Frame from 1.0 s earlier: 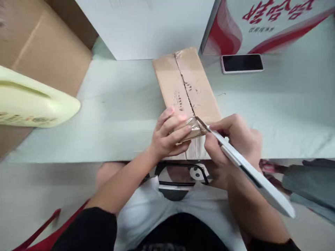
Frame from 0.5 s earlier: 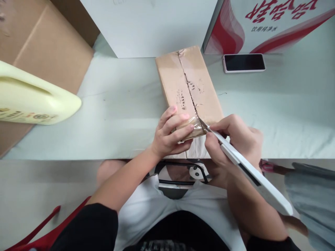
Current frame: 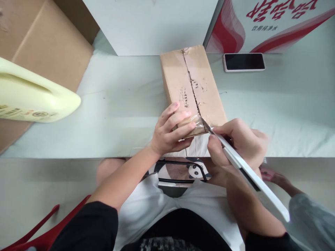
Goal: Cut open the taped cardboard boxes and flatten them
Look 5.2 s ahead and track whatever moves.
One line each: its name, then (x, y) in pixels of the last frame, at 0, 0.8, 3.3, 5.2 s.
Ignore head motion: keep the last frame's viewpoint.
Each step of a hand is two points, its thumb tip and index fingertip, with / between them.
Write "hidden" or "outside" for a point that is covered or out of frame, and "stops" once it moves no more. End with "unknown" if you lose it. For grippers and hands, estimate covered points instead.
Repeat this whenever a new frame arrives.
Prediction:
small taped cardboard box: (192, 91) (193, 91) hidden (166, 95)
white utility knife: (243, 167) (301, 163) (222, 109) (222, 109)
right hand: (214, 137)/(219, 144) (258, 143)/(263, 149) (263, 116)/(255, 103) (213, 124)/(203, 110)

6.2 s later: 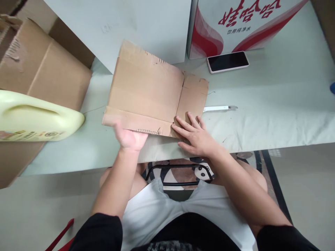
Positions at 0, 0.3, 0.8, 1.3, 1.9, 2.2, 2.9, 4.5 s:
small taped cardboard box: (154, 94) (162, 94) outside outside outside outside hidden hidden
smartphone in pink case: (228, 62) (228, 62) (228, 62) (228, 62) (219, 60) (217, 62) (212, 61) hidden
left hand: (119, 113)/(135, 101) (123, 112)/(129, 110) (135, 116)/(152, 112) (144, 116)/(159, 116) (142, 117)/(156, 118) (143, 118)/(156, 120) (131, 118)/(150, 121) (57, 61)/(23, 48)
right hand: (178, 144)/(170, 127) (199, 118)/(200, 103) outside outside/(329, 21) (227, 74)/(227, 62) (218, 78)/(225, 61) (221, 75)/(224, 58) (179, 129)/(175, 128)

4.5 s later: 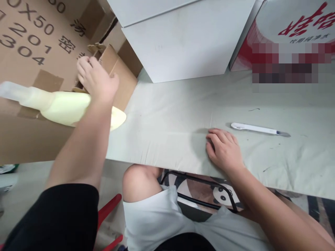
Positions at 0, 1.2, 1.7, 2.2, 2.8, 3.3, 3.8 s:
cardboard box with torn corrugated patch: (115, 78) hidden (202, 96) (197, 123) (189, 126) (186, 119) (191, 122)
right hand: (209, 142)/(204, 140) (208, 142)/(207, 139) (210, 142)/(209, 140) (295, 153)/(284, 131) (233, 154)/(225, 146) (243, 156)/(235, 140) (236, 144)/(237, 126)

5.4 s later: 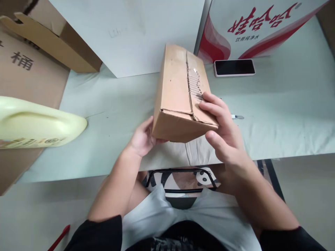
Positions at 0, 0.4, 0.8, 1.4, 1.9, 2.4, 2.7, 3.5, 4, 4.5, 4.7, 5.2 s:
cardboard box with torn corrugated patch: (183, 94) (171, 105) (166, 108) (181, 124) (202, 140) (201, 139) (198, 140) stops
white utility knife: (237, 116) (237, 116) (215, 116) (252, 93) (277, 110) (239, 137) (228, 138) (221, 139) (217, 137) (219, 141) (219, 141) (225, 148)
right hand: (203, 135)/(194, 108) (187, 135)/(181, 131) (216, 117)/(211, 111) (238, 104)/(247, 98) (294, 99)/(276, 102) (216, 131)/(218, 125) (206, 133)/(202, 131) (204, 131)/(198, 125) (202, 131)/(197, 123) (204, 134)/(199, 126) (204, 133)/(199, 126) (207, 140)/(204, 132)

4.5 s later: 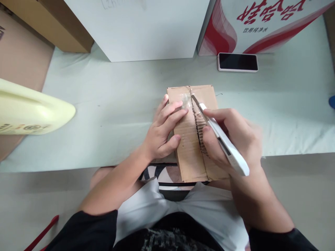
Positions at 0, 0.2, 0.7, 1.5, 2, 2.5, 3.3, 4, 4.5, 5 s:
cardboard box with torn corrugated patch: (197, 132) (197, 133) (196, 133) (197, 133) (197, 133) (198, 134) (206, 150) stops
white utility knife: (221, 136) (221, 136) (227, 143) (232, 153) (241, 152) (259, 130) (297, 85) (273, 56) (243, 44) (263, 38)
left hand: (179, 138)/(189, 110) (179, 138)/(189, 110) (180, 139)/(189, 110) (179, 139)/(189, 110) (179, 139)/(190, 110) (178, 139)/(187, 111) (188, 149)/(204, 123) (188, 147)/(205, 123) (190, 150)/(205, 125) (189, 149)/(204, 126)
right hand: (205, 128)/(201, 119) (205, 126)/(201, 119) (207, 134)/(206, 126) (207, 138)/(208, 134) (211, 137)/(211, 135) unknown

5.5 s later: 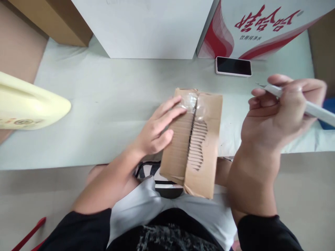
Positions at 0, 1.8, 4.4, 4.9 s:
cardboard box with torn corrugated patch: (192, 142) (161, 90) hidden (183, 148)
white utility knife: (298, 103) (230, 106) hidden hidden
left hand: (174, 133)/(186, 110) (116, 85)/(129, 94) unknown
right hand: (287, 84)/(277, 94) (199, 119)/(197, 110) unknown

